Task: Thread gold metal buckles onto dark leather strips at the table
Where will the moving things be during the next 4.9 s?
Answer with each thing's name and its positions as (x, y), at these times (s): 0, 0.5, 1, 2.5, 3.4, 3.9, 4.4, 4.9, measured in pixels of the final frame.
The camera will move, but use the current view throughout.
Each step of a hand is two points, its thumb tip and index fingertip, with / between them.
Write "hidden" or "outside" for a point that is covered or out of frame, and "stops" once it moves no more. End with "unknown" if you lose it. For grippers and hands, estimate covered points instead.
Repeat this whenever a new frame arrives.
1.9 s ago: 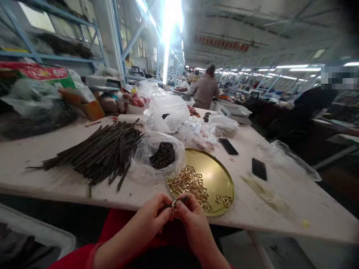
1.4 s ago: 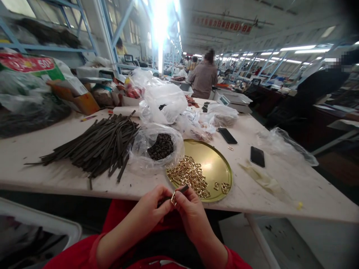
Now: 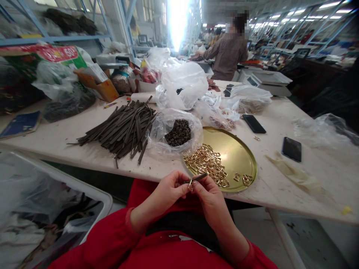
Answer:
dark leather strip: (198, 177) (200, 180) (199, 179) (189, 199) (196, 190) (187, 185) (187, 188) (187, 189)
gold metal buckle: (191, 185) (191, 187) (190, 186) (191, 189) (195, 192) (192, 184) (192, 189) (192, 191)
left hand: (194, 185)/(189, 184) (194, 188)/(188, 189) (194, 188)/(188, 187) (194, 192)/(190, 193) (197, 196)/(195, 196) (193, 187)/(193, 186) (191, 191)/(188, 189) (193, 192)/(187, 192)
right hand: (193, 183)/(193, 180) (193, 184)/(193, 186) (195, 181)/(192, 182) (190, 200)/(190, 197) (196, 193)/(199, 189) (196, 190)/(195, 185) (200, 193)/(194, 188) (194, 193)/(193, 187)

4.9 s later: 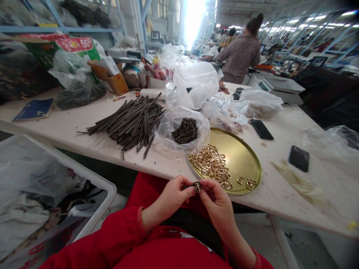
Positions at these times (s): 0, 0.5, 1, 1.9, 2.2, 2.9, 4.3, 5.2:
dark leather strip: (192, 185) (192, 183) (192, 186) (187, 188) (187, 188) (204, 186) (195, 179) (196, 186)
gold metal buckle: (197, 187) (195, 182) (195, 183) (197, 188) (197, 190) (197, 188) (191, 179) (194, 186)
left hand: (199, 188)/(192, 188) (198, 184)/(191, 186) (196, 183)/(191, 185) (196, 188)/(196, 182) (194, 190)/(200, 188) (195, 190)/(193, 189) (190, 180)/(191, 179) (195, 190)/(194, 188)
right hand: (200, 189)/(199, 184) (200, 187)/(195, 182) (197, 186)/(196, 182) (199, 191)/(194, 185) (197, 191)/(194, 188) (201, 186)/(200, 183) (202, 181)/(194, 179) (195, 188)/(201, 192)

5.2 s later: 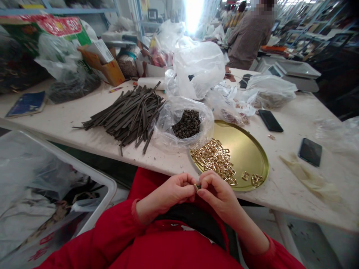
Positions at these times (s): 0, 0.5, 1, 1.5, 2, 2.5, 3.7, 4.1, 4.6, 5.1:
dark leather strip: (198, 186) (198, 191) (193, 184) (193, 187) (192, 191) (198, 193) (177, 153) (184, 155) (191, 164) (189, 165)
gold metal buckle: (196, 187) (197, 190) (196, 185) (194, 184) (200, 186) (200, 181) (180, 154) hidden hidden hidden
small dark leather loop: hidden hidden hidden hidden hidden hidden (189, 123) (188, 151) (196, 161) (193, 164)
left hand: (196, 191)/(196, 187) (199, 192)/(198, 190) (199, 187)/(197, 186) (192, 185)/(197, 183) (198, 196)/(201, 176) (199, 191)/(203, 175) (177, 153)/(182, 156) (184, 155)/(186, 163) (193, 167)/(192, 175) (191, 167)/(191, 174)
right hand: (197, 189)/(203, 193) (199, 186)/(202, 186) (199, 184)/(204, 184) (200, 189)/(193, 182) (203, 193)/(201, 187) (204, 183)/(204, 179) (189, 125)/(189, 126) (190, 156)/(186, 152) (196, 163)/(194, 163) (195, 166)/(198, 163)

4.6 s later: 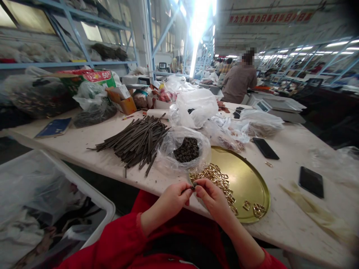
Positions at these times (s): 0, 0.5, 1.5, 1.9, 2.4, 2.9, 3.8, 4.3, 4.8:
dark leather strip: (191, 188) (189, 189) (182, 195) (188, 196) (189, 202) (191, 204) (192, 215) (192, 219) (193, 227)
small dark leather loop: (195, 185) (192, 188) (185, 195) (188, 194) (190, 199) (193, 202) (194, 216) (194, 218) (197, 227)
left hand: (192, 191)/(192, 199) (191, 190)/(191, 198) (183, 199)/(191, 198) (188, 198)/(195, 187) (189, 197)/(188, 190) (190, 208)/(189, 215) (191, 218)/(192, 215) (192, 224)/(192, 221) (195, 232)/(193, 228)
right hand: (195, 187)/(194, 186) (194, 190)/(198, 187) (188, 198)/(185, 194) (192, 195)/(190, 187) (192, 199)/(191, 198) (193, 205)/(195, 200) (196, 212)/(197, 215) (197, 212)/(197, 218) (196, 227)/(193, 224)

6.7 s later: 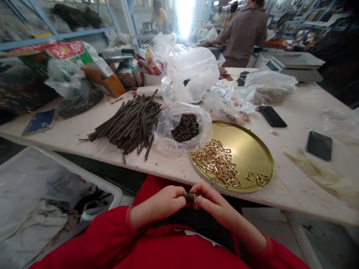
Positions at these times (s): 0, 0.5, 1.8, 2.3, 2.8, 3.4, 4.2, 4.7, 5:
dark leather strip: (188, 198) (191, 203) hidden hidden (190, 197) (178, 159) (172, 162) stops
gold metal buckle: (196, 199) (199, 203) hidden hidden hidden hidden (202, 162) stops
small dark leather loop: (192, 198) (195, 202) hidden hidden hidden (192, 159) (197, 162) stops
dark leather strip: hidden hidden hidden hidden hidden hidden (141, 135) (170, 204) (155, 221)
left hand: (185, 200)/(185, 208) (189, 206)/(190, 214) unknown
right hand: (194, 199)/(192, 197) (196, 199)/(198, 201) unknown

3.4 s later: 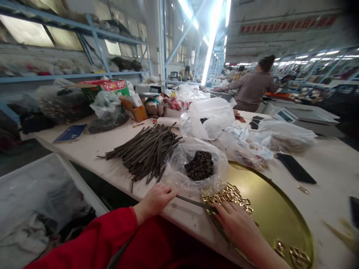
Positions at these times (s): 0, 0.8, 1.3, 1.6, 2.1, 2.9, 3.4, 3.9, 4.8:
small dark leather loop: (210, 208) (215, 213) (215, 213) (215, 213) (215, 213) (215, 213) hidden hidden hidden
dark leather strip: hidden (158, 165) outside outside (170, 242) (168, 238) (191, 208) (198, 225) (196, 219)
small dark leather loop: hidden hidden hidden hidden hidden (200, 167) (206, 200) (200, 225) (202, 215)
left hand: (171, 200)/(178, 194) (160, 159)/(159, 164) outside (202, 256)/(201, 265) (191, 220)/(197, 220) (187, 210)/(191, 203) (193, 207)/(194, 215) (195, 226)/(194, 238) (203, 219)/(201, 227)
right hand: (218, 213)/(213, 208) (220, 228)/(216, 215) (230, 230)/(219, 233) (213, 232)/(203, 238) (211, 185)/(206, 183) (201, 169)/(200, 171) (209, 200)/(205, 195) (203, 225)/(202, 211) (229, 194)/(230, 195)

